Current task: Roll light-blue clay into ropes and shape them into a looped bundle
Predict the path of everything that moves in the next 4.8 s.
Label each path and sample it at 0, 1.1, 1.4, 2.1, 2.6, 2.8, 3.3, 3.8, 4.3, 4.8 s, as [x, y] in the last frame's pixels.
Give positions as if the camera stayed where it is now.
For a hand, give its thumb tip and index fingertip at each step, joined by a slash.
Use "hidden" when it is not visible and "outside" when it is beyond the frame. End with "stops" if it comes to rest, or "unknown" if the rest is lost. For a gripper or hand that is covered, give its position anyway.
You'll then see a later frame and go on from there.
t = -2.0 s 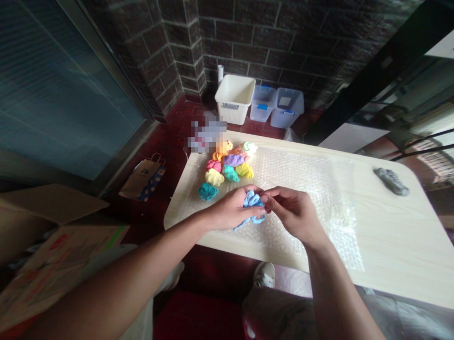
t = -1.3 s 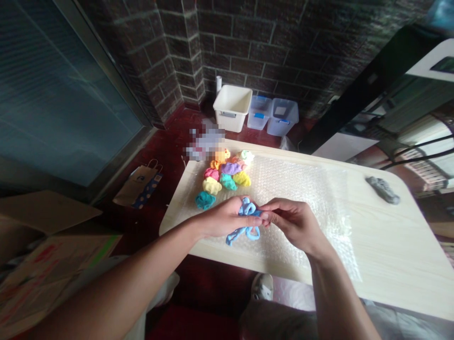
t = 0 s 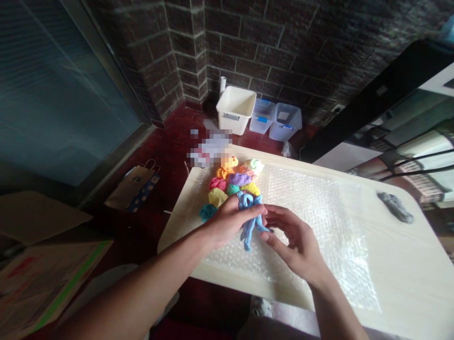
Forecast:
light-blue clay rope bundle: [250, 215] [253, 207] [253, 206] [246, 199] stops
left hand: [270, 209]/[262, 210] [272, 202]/[263, 193] [270, 201]/[263, 193] [267, 198]/[254, 182] [267, 194]/[253, 177] [268, 195]/[254, 180] [267, 199]/[252, 184] [264, 199]/[255, 189] [265, 200]/[254, 190] [265, 198]/[257, 194]
right hand: [264, 234]/[264, 209] [257, 227]/[259, 223] [260, 226]/[261, 219] [262, 225]/[261, 219] stops

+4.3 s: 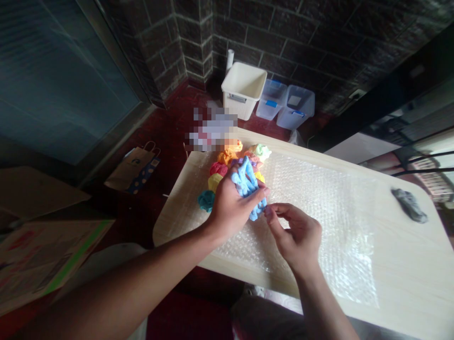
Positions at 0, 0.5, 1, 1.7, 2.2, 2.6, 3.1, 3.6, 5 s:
left hand: [271, 188]/[259, 177] [271, 187]/[262, 182] [272, 186]/[259, 178] [267, 179]/[256, 175] [271, 179]/[257, 166] [273, 180]/[262, 179] [272, 186]/[261, 159] [272, 187]/[260, 161] [275, 206]/[269, 178]
right hand: [267, 211]/[265, 212] [266, 212]/[265, 211] [274, 207]/[273, 212] [258, 284]/[259, 294] [269, 226]/[272, 245] [262, 219]/[259, 213] [267, 217]/[266, 208] [271, 218]/[275, 214] [277, 213]/[278, 208]

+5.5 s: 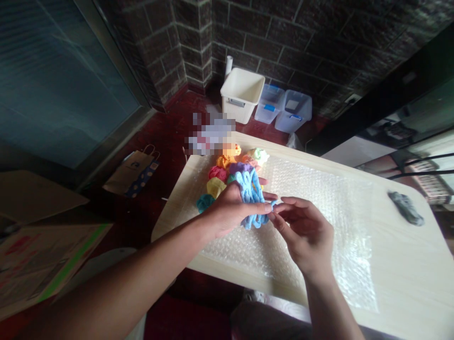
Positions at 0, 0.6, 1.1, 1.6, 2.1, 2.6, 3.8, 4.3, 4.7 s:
light-blue clay rope bundle: [251, 197] [250, 198] [248, 196] [257, 213] [266, 237] [265, 247] [269, 202] hidden hidden
left hand: [276, 209]/[268, 184] [273, 208]/[266, 184] [276, 203]/[266, 186] [291, 218]/[276, 194] [296, 217]/[295, 211] [289, 210]/[310, 222] [248, 187]/[290, 182] [268, 210]/[302, 186] [268, 203]/[294, 186]
right hand: [272, 216]/[282, 203] [268, 217]/[275, 203] [267, 215]/[262, 224] [264, 246]/[260, 248] [253, 269]/[250, 268] [252, 277]/[248, 275] [275, 216]/[294, 181] [254, 221]/[285, 177] [261, 216]/[271, 178]

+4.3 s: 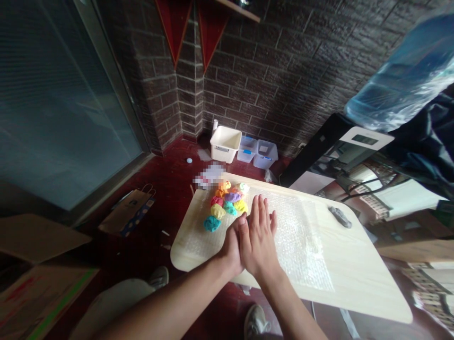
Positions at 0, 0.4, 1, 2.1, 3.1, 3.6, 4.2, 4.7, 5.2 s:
light-blue clay rope bundle: hidden hidden hidden [244, 225] [253, 226] [254, 226] [246, 219] [242, 215] [241, 215]
left hand: [248, 211]/[262, 200] [248, 211]/[260, 201] [256, 221]/[265, 211] [237, 199]/[256, 202] [255, 209]/[256, 217] [258, 214]/[256, 222] [254, 207]/[254, 205] stops
right hand: [242, 220]/[255, 197] [245, 216]/[249, 199] [252, 212]/[248, 201] [248, 216]/[259, 197] [258, 215]/[248, 224] [263, 214]/[256, 229] [253, 217]/[247, 229] [246, 223]/[240, 230] [242, 227]/[238, 232]

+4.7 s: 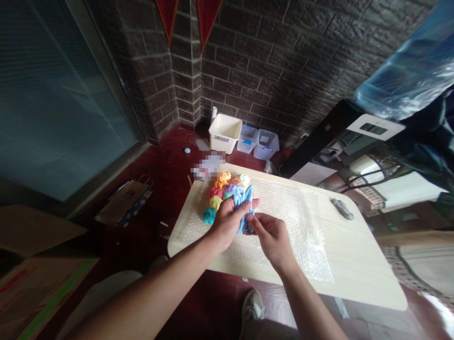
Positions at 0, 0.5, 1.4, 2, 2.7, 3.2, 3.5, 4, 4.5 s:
light-blue clay rope bundle: [244, 208] [243, 208] [252, 203] [247, 202] [248, 203] [248, 202] [257, 200] [261, 201] [261, 201]
left hand: [256, 201]/[255, 198] [258, 202]/[256, 198] [260, 207]/[259, 203] [258, 206]/[255, 201] [258, 206]/[254, 201] [259, 204]/[255, 200] [266, 215]/[264, 211] [269, 227]/[266, 217] [267, 219]/[264, 213]
right hand: [248, 217]/[242, 223] [244, 221]/[240, 225] [254, 213]/[250, 219] [254, 212]/[252, 217] [258, 213]/[256, 206] [249, 218]/[252, 213] [258, 213]/[257, 217] stops

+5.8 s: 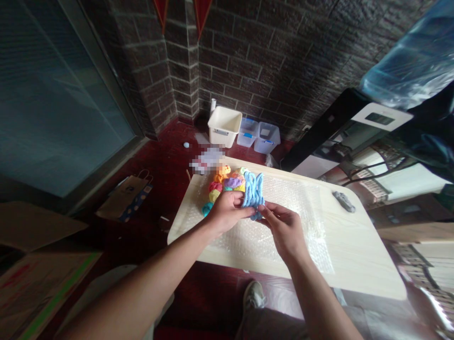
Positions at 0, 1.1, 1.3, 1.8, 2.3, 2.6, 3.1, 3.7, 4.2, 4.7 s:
light-blue clay rope bundle: [253, 194] [249, 194] [249, 193] [254, 192] [256, 191] [262, 198] [265, 200] [247, 199] [252, 206] [258, 215]
left hand: [263, 213]/[260, 204] [259, 213]/[256, 204] [259, 211]/[255, 203] [263, 217]/[259, 203] [262, 203]/[260, 201] [267, 210]/[266, 208] [250, 194]/[246, 194] [235, 180]/[254, 186] [254, 196]/[269, 198] [248, 189]/[267, 199]
right hand: [260, 206]/[257, 206] [258, 205]/[257, 202] [256, 208]/[255, 207] [259, 210]/[258, 204] [259, 210]/[260, 202] [266, 202]/[257, 201] [271, 197]/[261, 199] [259, 210]/[256, 189] [240, 220]/[252, 189] [268, 215]/[264, 189]

